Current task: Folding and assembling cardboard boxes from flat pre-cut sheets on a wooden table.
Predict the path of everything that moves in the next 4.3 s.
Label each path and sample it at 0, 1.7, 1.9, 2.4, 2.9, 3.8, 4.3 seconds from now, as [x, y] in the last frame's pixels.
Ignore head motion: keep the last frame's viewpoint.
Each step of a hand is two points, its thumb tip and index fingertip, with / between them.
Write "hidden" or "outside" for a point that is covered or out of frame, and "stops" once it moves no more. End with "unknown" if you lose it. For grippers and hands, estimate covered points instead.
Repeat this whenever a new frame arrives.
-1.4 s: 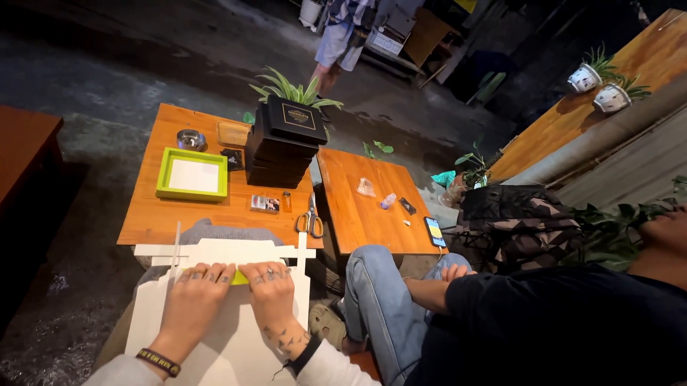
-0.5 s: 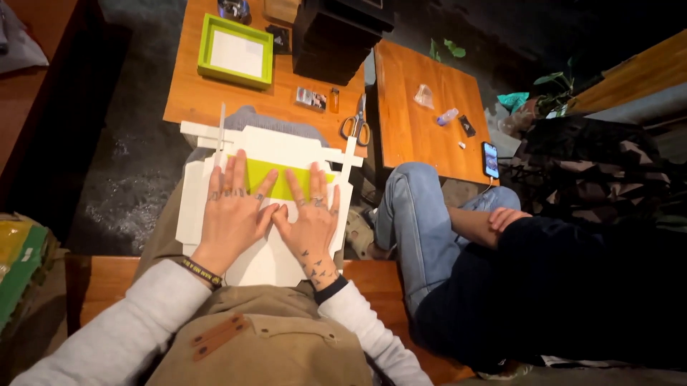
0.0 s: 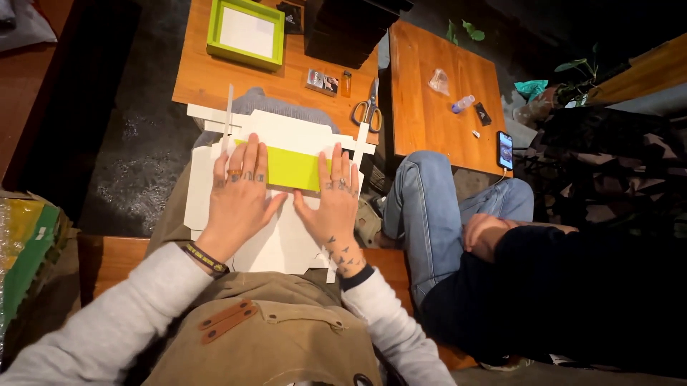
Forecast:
white and lime-green cardboard box blank: [281, 209] [289, 197] [279, 197] [277, 197] [277, 202] [280, 201] [279, 211]
left hand: [280, 192]/[266, 148] [293, 168]/[304, 159] [282, 169]/[281, 161] [273, 171]/[271, 139] [289, 129]/[284, 119] [279, 152]/[286, 134] [281, 150]/[283, 146]
right hand: [298, 191]/[318, 154] [297, 183]/[309, 147] [291, 181]/[306, 144] [294, 170]/[304, 140] [305, 137]/[312, 128] [317, 164]/[308, 139] [301, 160]/[304, 153]

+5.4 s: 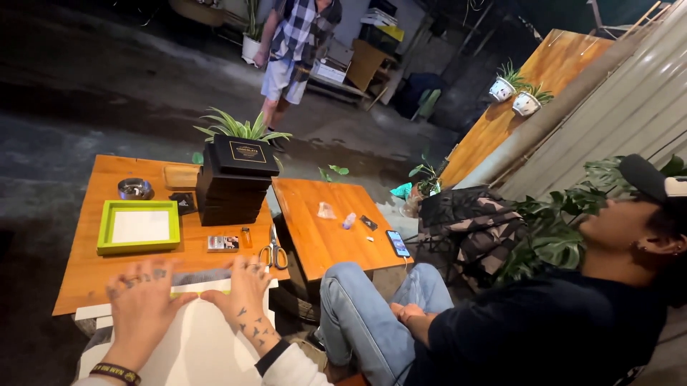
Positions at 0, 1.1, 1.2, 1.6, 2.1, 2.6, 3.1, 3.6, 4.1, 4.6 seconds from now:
white and lime-green cardboard box blank: [191, 348] [184, 368] [189, 362] [204, 331] [180, 348] [196, 353] [195, 380] [184, 377] [187, 378] [193, 374]
left hand: [196, 296]/[180, 263] [173, 299]/[173, 293] [173, 287]/[163, 286] [153, 305]/[147, 284] [148, 320]/[108, 269] [182, 316]/[179, 281] [183, 329]/[187, 319] [188, 358]/[191, 315] [189, 356]/[175, 312] [187, 315]/[182, 302]
right hand: [200, 291]/[226, 269] [230, 322]/[289, 273] [237, 324]/[286, 280] [241, 269]/[244, 253] [206, 298]/[203, 273] [219, 306]/[208, 284] [215, 318]/[211, 311] [194, 345]/[196, 309] [204, 347]/[225, 296] [211, 306]/[216, 297]

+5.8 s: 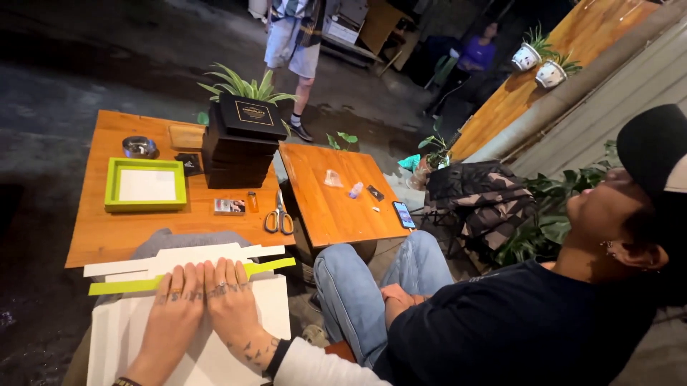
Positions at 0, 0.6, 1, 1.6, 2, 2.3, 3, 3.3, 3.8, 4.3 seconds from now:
white and lime-green cardboard box blank: [195, 335] [194, 333] [198, 336] [205, 332] [206, 324] [208, 324] [206, 329] [202, 332] [206, 343] [206, 339]
left hand: [193, 292]/[200, 266] [191, 302]/[197, 268] [189, 301]/[185, 269] [197, 266]/[188, 265] [201, 258]/[196, 251] [202, 262]/[195, 252] [207, 299]/[203, 265] [197, 294]/[190, 271] [206, 282]/[197, 284] [201, 273]/[182, 253]
right hand: [217, 284]/[209, 264] [216, 297]/[209, 263] [219, 297]/[235, 256] [231, 262]/[235, 260] [225, 259]/[229, 246] [224, 259]/[229, 249] [229, 292]/[221, 262] [230, 288]/[235, 256] [215, 280]/[221, 277] [214, 273]/[240, 249]

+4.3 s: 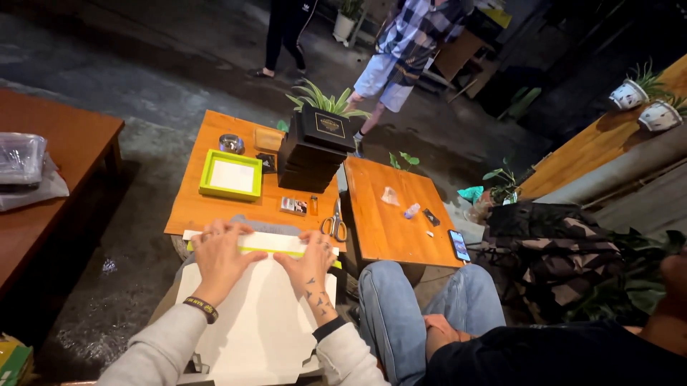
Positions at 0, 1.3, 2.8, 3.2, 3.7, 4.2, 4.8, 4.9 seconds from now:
white and lime-green cardboard box blank: [258, 313] [259, 302] [261, 295] [261, 307] [262, 305] [261, 298] [262, 305] [262, 305]
left hand: [264, 254]/[252, 233] [265, 244]/[264, 239] [258, 255]/[258, 232] [255, 283]/[262, 263] [268, 298]/[263, 265] stops
right hand: [274, 255]/[300, 239] [317, 277]/[356, 254] [278, 253]/[277, 229] [279, 269]/[275, 260] [276, 295]/[273, 261] stops

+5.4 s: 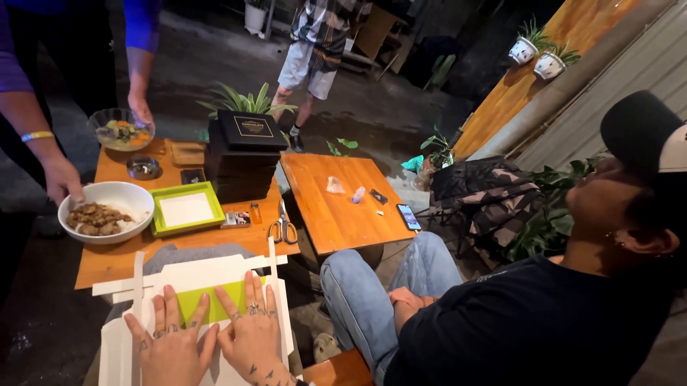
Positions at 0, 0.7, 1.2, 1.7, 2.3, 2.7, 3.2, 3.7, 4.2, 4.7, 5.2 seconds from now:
white and lime-green cardboard box blank: [209, 345] [208, 356] [205, 353] [209, 350] [211, 341] [211, 342] [204, 338] [209, 346] [208, 362] [201, 330] [204, 334]
left hand: [214, 328]/[206, 295] [213, 330]/[205, 295] [215, 325]/[203, 294] [214, 331]/[206, 297] [217, 330]/[206, 298] [220, 329]/[209, 298] [183, 320]/[195, 300] [201, 277]/[191, 265] [198, 282]/[191, 274] [197, 304]/[198, 283] [192, 311]/[199, 282]
right hand: [221, 324]/[215, 286] [221, 326]/[213, 290] [223, 322]/[211, 290] [217, 328]/[214, 289] [224, 327]/[216, 288] [229, 326]/[219, 288] [232, 302]/[223, 289] [221, 277]/[223, 267] [218, 277]/[230, 271] [216, 289]/[213, 282] [218, 304]/[209, 281]

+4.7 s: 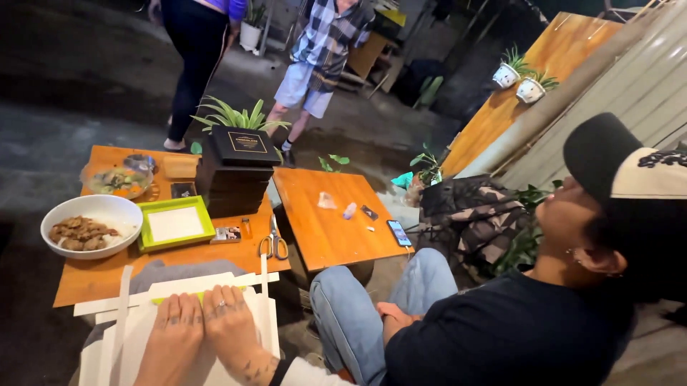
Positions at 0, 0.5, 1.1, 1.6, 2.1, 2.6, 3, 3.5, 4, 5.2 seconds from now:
white and lime-green cardboard box blank: [195, 345] [198, 349] [202, 361] [199, 379] [194, 363] [198, 366] [200, 365] [197, 374] [198, 369] [208, 368]
left hand: [190, 319]/[192, 297] [186, 326]/[194, 296] [180, 328]/[175, 295] [184, 304]/[182, 299] [192, 288]/[187, 282] [199, 315]/[201, 299] [186, 317]/[186, 298] [198, 306]/[187, 309] [199, 298]/[192, 292] [229, 298]/[214, 263]
right hand: [213, 303]/[209, 296] [214, 318]/[205, 295] [230, 319]/[234, 285] [228, 296]/[231, 288] [213, 287]/[217, 278] [225, 308]/[213, 294] [228, 312]/[226, 288] [212, 306]/[220, 302] [208, 299]/[219, 292] [222, 301]/[255, 235]

